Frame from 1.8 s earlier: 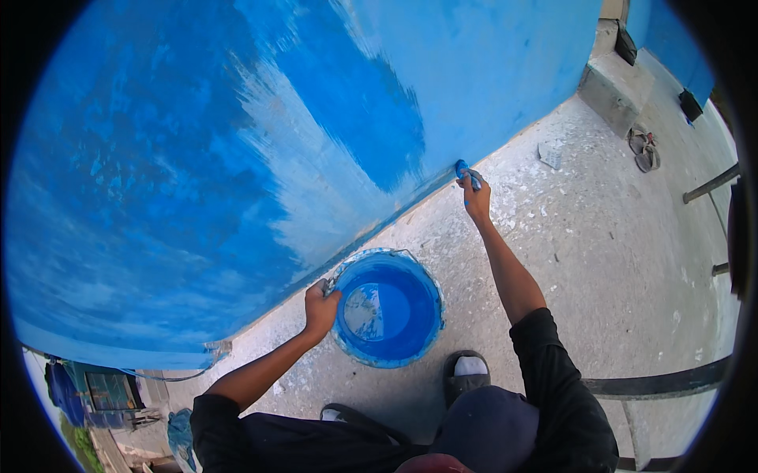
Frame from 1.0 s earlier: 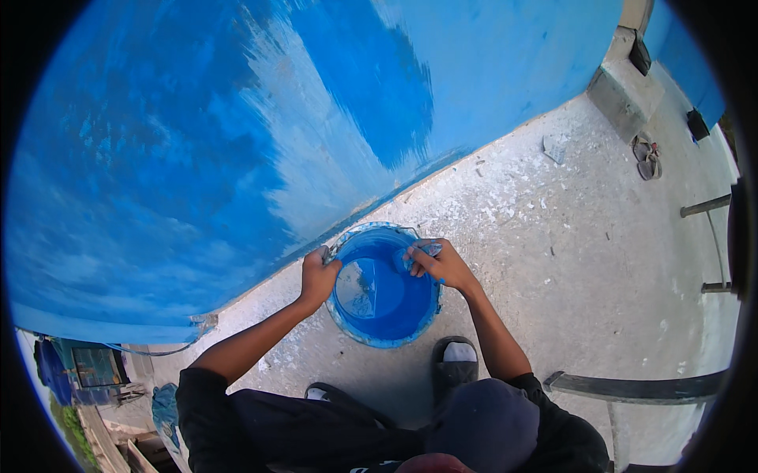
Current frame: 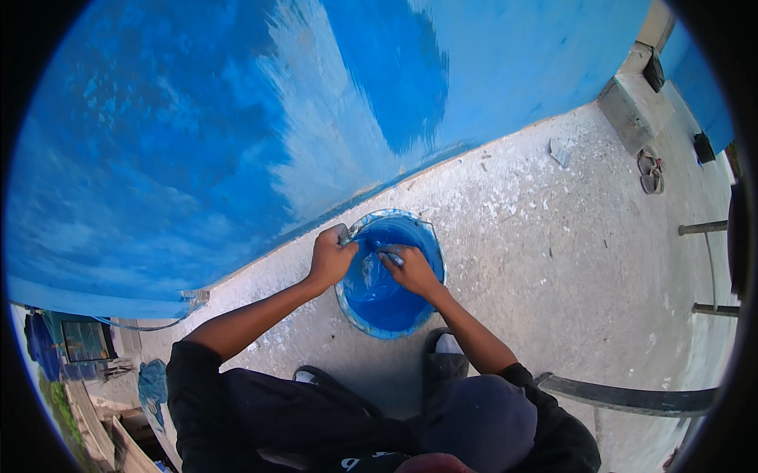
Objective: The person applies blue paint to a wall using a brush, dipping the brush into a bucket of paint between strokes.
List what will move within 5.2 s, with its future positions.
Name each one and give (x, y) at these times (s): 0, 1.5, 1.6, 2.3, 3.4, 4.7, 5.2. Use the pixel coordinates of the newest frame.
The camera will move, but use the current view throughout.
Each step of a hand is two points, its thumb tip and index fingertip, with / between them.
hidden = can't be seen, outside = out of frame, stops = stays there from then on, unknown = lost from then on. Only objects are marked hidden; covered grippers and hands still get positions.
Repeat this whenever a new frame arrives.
paintbrush: (384, 251) (380, 256) (382, 257) (393, 257) (398, 267) (383, 281) (385, 278)
left hand: (353, 246)/(342, 249) (358, 245)/(349, 247) (357, 244)/(348, 247) (360, 245)/(347, 247) (367, 239)/(351, 239) (366, 240)/(350, 240) (372, 235)/(356, 235)
right hand: (383, 262)/(380, 256) (380, 264)/(378, 261) (381, 264)/(379, 260) (390, 261)/(393, 259) (399, 270)/(397, 267) (379, 278)/(371, 288) (391, 271)/(383, 277)

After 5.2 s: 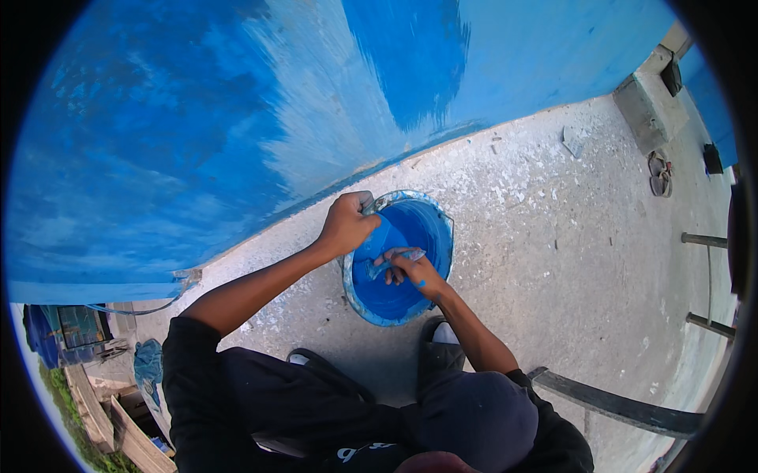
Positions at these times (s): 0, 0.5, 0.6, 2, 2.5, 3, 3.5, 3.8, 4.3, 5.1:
blue paint bucket: (397, 258) (406, 269) (406, 265) (383, 259) stops
paintbrush: (385, 264) (408, 253) (406, 255) (391, 276) (414, 256) (471, 133) (469, 131) (478, 131) (487, 122) (501, 129)
left hand: (374, 218)/(355, 218) (403, 224)/(389, 223) (400, 221)/(388, 220) (351, 220)/(342, 221) (337, 219)/(337, 216) (334, 221)/(325, 222) (332, 223)/(336, 218) (333, 222)/(337, 218) (333, 223)/(332, 221) (338, 223)/(327, 225)
right hand: (392, 257)/(383, 263) (403, 252)/(393, 257) (404, 253)/(394, 257) (384, 274)/(384, 282) (419, 244)/(413, 258) (493, 143)/(475, 137) (486, 133)/(472, 128) (495, 138)/(481, 130) (506, 131)/(492, 124) (518, 140)/(504, 131)

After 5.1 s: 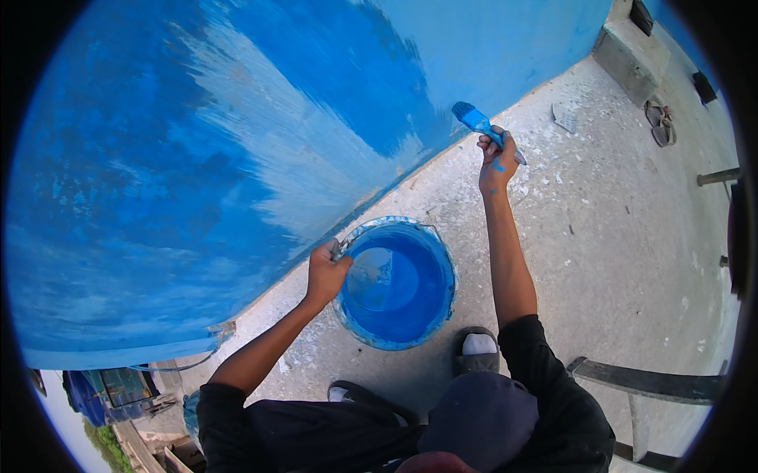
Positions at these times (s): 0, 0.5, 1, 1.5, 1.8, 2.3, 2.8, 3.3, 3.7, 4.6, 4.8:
paintbrush: (484, 128) (479, 131) (482, 149) (484, 139) (488, 133) (479, 150) (477, 126) (462, 151) (450, 138) (435, 150) (438, 155)
right hand: (504, 134)/(488, 130) (498, 135)/(485, 129) (493, 145)/(482, 144) (498, 141)/(488, 137) (503, 134)/(492, 130) (492, 147)/(481, 145) (497, 127)/(481, 123) (476, 145)/(464, 144) (473, 140)/(458, 137) (455, 147)/(440, 147) (461, 155)/(445, 154)

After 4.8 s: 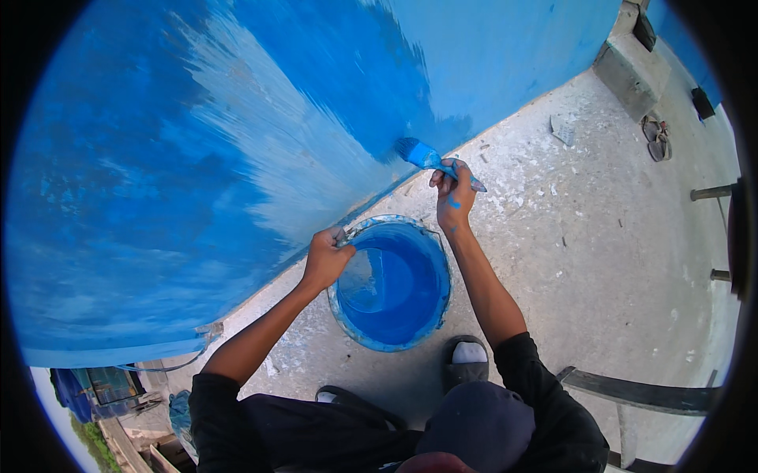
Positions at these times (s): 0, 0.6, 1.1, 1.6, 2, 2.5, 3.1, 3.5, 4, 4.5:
paintbrush: (436, 163) (451, 129) (445, 150) (445, 164) (452, 142) (449, 166) (442, 178) (429, 151) (432, 174) (433, 174)
left hand: (350, 248)/(333, 250) (336, 260)/(328, 263) (337, 261)/(339, 260) (338, 261)/(339, 260) (342, 261)/(329, 267) (339, 261)/(334, 263) (342, 261)/(327, 265) (341, 262)/(325, 266) (351, 261)/(335, 263) (360, 256)/(343, 255)
right hand: (459, 164)/(443, 162) (480, 140)/(461, 134) (462, 144)/(449, 144) (461, 160)/(448, 159) (473, 146)/(459, 139) (462, 163)/(451, 159) (452, 170)/(442, 168) (453, 151)/(435, 148) (448, 171)/(435, 169) (447, 168)/(434, 169)

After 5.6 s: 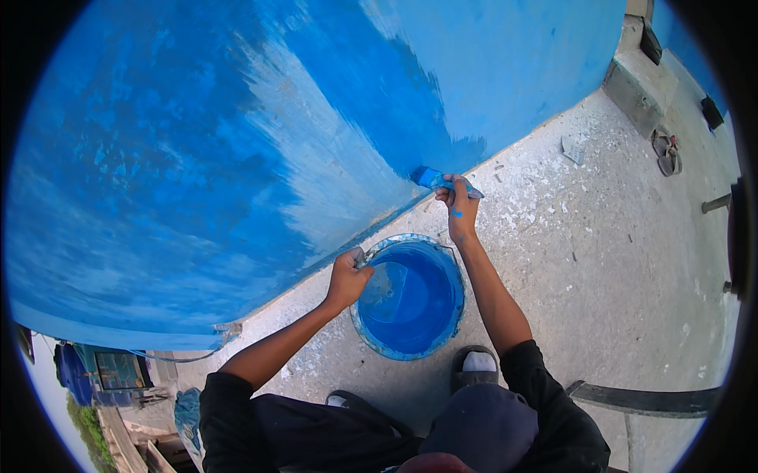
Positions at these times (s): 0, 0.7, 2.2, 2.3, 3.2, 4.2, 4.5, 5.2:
blue paint bucket: (406, 297) (411, 296) (407, 305) (407, 305) (368, 328) (366, 325) stops
paintbrush: (443, 182) (437, 205) (464, 187) (471, 186) (483, 182) (472, 182) (415, 215) (434, 198)
left hand: (369, 268)/(356, 271) (381, 264)/(369, 266) (366, 281)/(361, 284) (366, 283)/(362, 285) (327, 318)/(320, 316) (320, 314)/(319, 313) stops
right hand: (459, 177)/(446, 180) (447, 197)/(437, 202) (476, 184)/(467, 182) (479, 184)/(471, 181) (481, 185)/(478, 179) (473, 183)/(469, 177) (416, 220)/(410, 216) (436, 200)/(430, 196)

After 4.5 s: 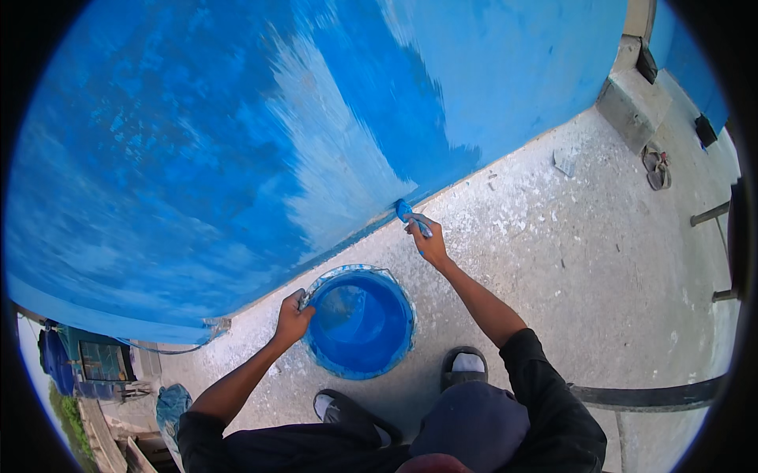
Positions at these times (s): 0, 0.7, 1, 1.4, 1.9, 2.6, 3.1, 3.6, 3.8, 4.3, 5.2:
blue paint bucket: (359, 322) (356, 320) (360, 318) (362, 318) (360, 316) (367, 314) (367, 309) (372, 302) (374, 304) (375, 304) (373, 298)
paintbrush: (411, 218) (430, 202) (400, 221) (392, 240) (392, 261) (375, 289) (374, 294) (366, 300) (367, 297) (368, 296) (375, 302)
left hand: (313, 308)/(312, 306) (309, 307)/(310, 305) (318, 299)/(317, 298) (321, 297)/(318, 298) (317, 296)/(316, 296) (335, 288)/(330, 286) (335, 280)/(330, 278) (344, 267)/(339, 264) (348, 267)/(345, 256) (347, 268)/(344, 258) (349, 261)/(335, 260)
right hand: (412, 223)/(406, 218) (432, 204)/(426, 200) (409, 216)/(399, 218) (405, 233)/(394, 239) (403, 251)/(396, 262) (373, 291)/(372, 290) (371, 296)/(370, 294) (366, 303)/(365, 300) (365, 298)/(362, 294) (369, 297)/(366, 295) (380, 297)/(373, 304)

